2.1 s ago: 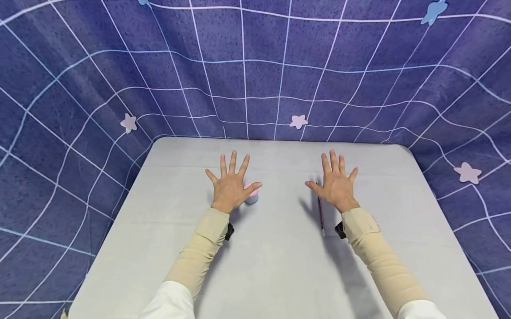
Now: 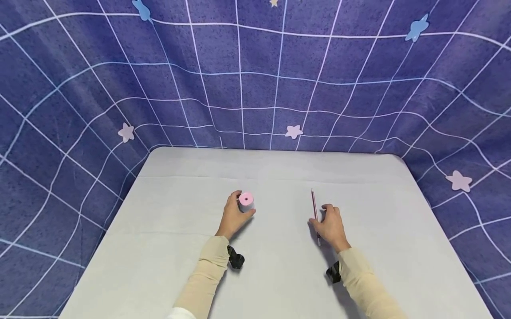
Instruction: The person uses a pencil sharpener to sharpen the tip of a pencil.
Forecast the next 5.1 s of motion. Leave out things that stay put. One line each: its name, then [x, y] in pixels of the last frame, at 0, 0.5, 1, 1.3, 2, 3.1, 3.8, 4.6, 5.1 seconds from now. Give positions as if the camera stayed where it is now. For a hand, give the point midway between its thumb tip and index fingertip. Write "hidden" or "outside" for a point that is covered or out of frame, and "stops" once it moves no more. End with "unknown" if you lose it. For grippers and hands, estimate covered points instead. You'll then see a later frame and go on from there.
blue and pink pencil sharpener: [246, 202] [246, 201] [247, 203] [243, 199] [241, 187] [252, 182] [260, 189] [258, 202] [260, 204]
red striped pencil: [315, 215] [314, 214] [316, 215] [318, 215] [320, 198] [304, 185] [295, 190] [299, 199] [297, 206]
left hand: [242, 201] [243, 203] [244, 204] [240, 200] [238, 188] [249, 183] [257, 190] [258, 201] [259, 205]
right hand: [312, 213] [309, 218] [312, 219] [313, 218] [318, 202] [307, 188] [298, 191] [292, 199] [288, 208]

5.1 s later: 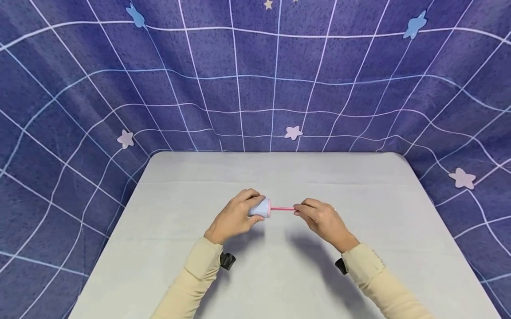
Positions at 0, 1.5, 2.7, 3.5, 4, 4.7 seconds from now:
right hand: [289, 211] [289, 209] [293, 201] [293, 216] [292, 202] [288, 210]

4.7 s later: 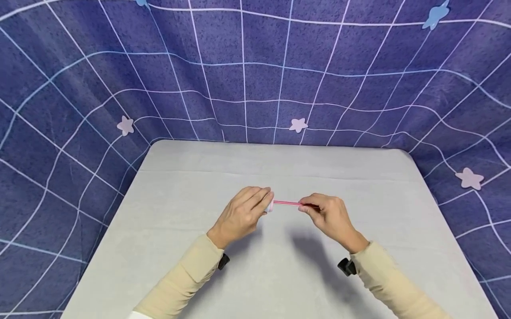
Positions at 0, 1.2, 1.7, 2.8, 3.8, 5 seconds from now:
blue and pink pencil sharpener: [266, 205] [259, 198] [264, 202] [260, 207] [259, 209] [266, 224]
red striped pencil: [300, 204] [297, 198] [297, 204] [299, 205] [297, 211] [301, 226]
left hand: [266, 200] [262, 196] [264, 198] [263, 205] [263, 208] [267, 221]
right hand: [293, 206] [295, 197] [290, 204] [298, 203] [293, 216] [296, 229]

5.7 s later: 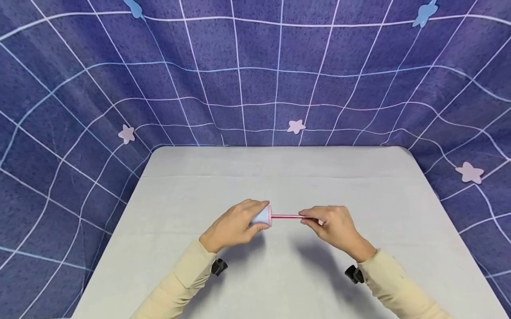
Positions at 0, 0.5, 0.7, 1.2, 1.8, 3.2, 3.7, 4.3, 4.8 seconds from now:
blue and pink pencil sharpener: [260, 215] [258, 214] [259, 214] [266, 220] [262, 207] [263, 212] [260, 209] [251, 204] [252, 216]
red striped pencil: [299, 216] [297, 213] [296, 213] [300, 221] [296, 207] [296, 214] [292, 209] [289, 206] [292, 212]
left hand: [264, 214] [262, 214] [261, 214] [267, 217] [264, 204] [264, 208] [260, 206] [254, 201] [258, 213]
right hand: [294, 218] [291, 212] [290, 213] [293, 225] [292, 209] [289, 217] [285, 216] [287, 207] [292, 210]

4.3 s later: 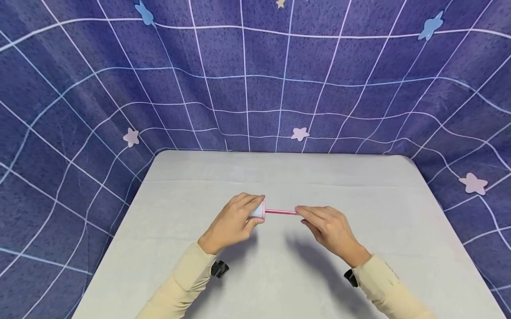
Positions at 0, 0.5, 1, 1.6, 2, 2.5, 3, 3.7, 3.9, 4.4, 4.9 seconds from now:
blue and pink pencil sharpener: [255, 210] [257, 222] [267, 230] [257, 219] [258, 218] [261, 214] [266, 218] [265, 211] [264, 214] [263, 223] [273, 237]
red striped pencil: [294, 213] [297, 219] [305, 227] [297, 220] [299, 217] [301, 213] [301, 217] [301, 213] [304, 213] [304, 222] [308, 233]
left hand: [259, 207] [263, 219] [270, 229] [262, 218] [263, 215] [266, 214] [269, 216] [269, 210] [270, 213] [268, 226] [275, 234]
right hand: [293, 213] [297, 217] [298, 229] [293, 222] [298, 215] [300, 212] [296, 217] [296, 216] [300, 212] [302, 220] [301, 237]

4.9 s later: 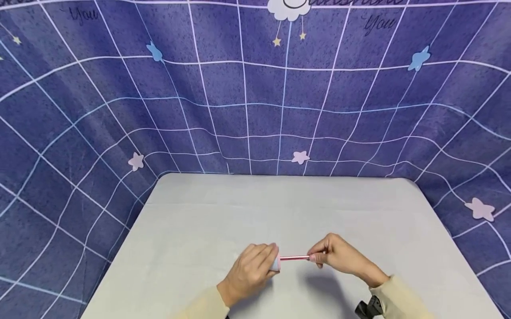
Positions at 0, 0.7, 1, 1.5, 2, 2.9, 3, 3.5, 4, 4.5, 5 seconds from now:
blue and pink pencil sharpener: [272, 261] [266, 251] [263, 249] [268, 239] [270, 260] [262, 252] [262, 252] [268, 254] [262, 254] [263, 256] [266, 253]
red striped pencil: [308, 257] [302, 251] [303, 250] [307, 241] [308, 261] [303, 249] [302, 250] [300, 264] [301, 256] [305, 257] [307, 256]
left hand: [274, 258] [269, 250] [269, 247] [271, 236] [271, 256] [268, 257] [267, 256] [270, 247] [268, 255] stops
right hand: [302, 260] [298, 253] [302, 248] [302, 242] [303, 265] [301, 246] [299, 248] [295, 267] [298, 259] [304, 254] [303, 254]

